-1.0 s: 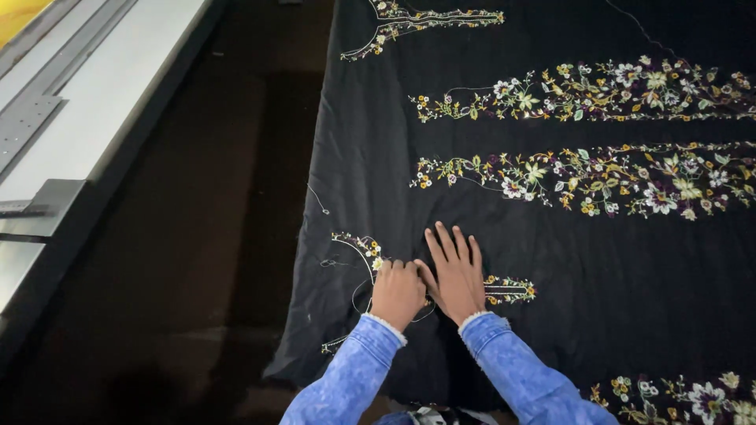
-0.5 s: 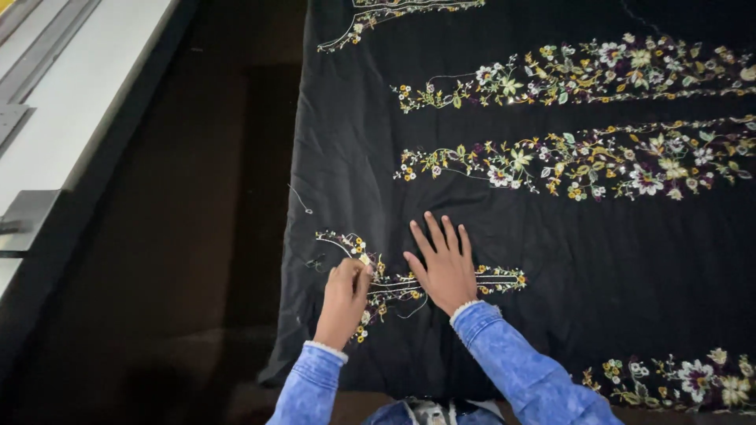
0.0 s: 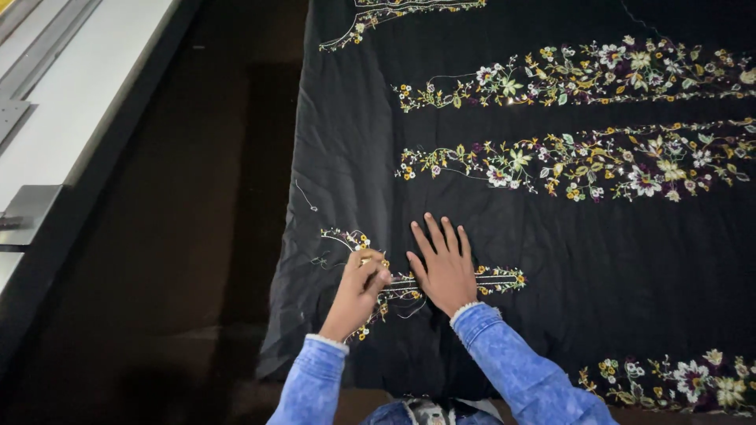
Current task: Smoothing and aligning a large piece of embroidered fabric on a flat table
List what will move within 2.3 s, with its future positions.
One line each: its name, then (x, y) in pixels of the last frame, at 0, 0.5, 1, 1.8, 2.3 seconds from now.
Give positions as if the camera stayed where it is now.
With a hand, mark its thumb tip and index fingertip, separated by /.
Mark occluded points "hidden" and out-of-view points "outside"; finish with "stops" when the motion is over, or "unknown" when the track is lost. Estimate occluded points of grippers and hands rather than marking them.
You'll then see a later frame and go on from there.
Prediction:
loose white thread: (384, 262) (357, 288) (347, 289) stops
loose white thread: (412, 313) (412, 313) (410, 309) (408, 303) (409, 283)
left hand: (387, 272)/(387, 282) (355, 285)/(359, 298) (435, 303)/(411, 289) (414, 288)/(415, 290) (406, 277)/(414, 281)
right hand: (408, 255)/(412, 223) (411, 253)/(415, 221) (432, 256)/(430, 230) stops

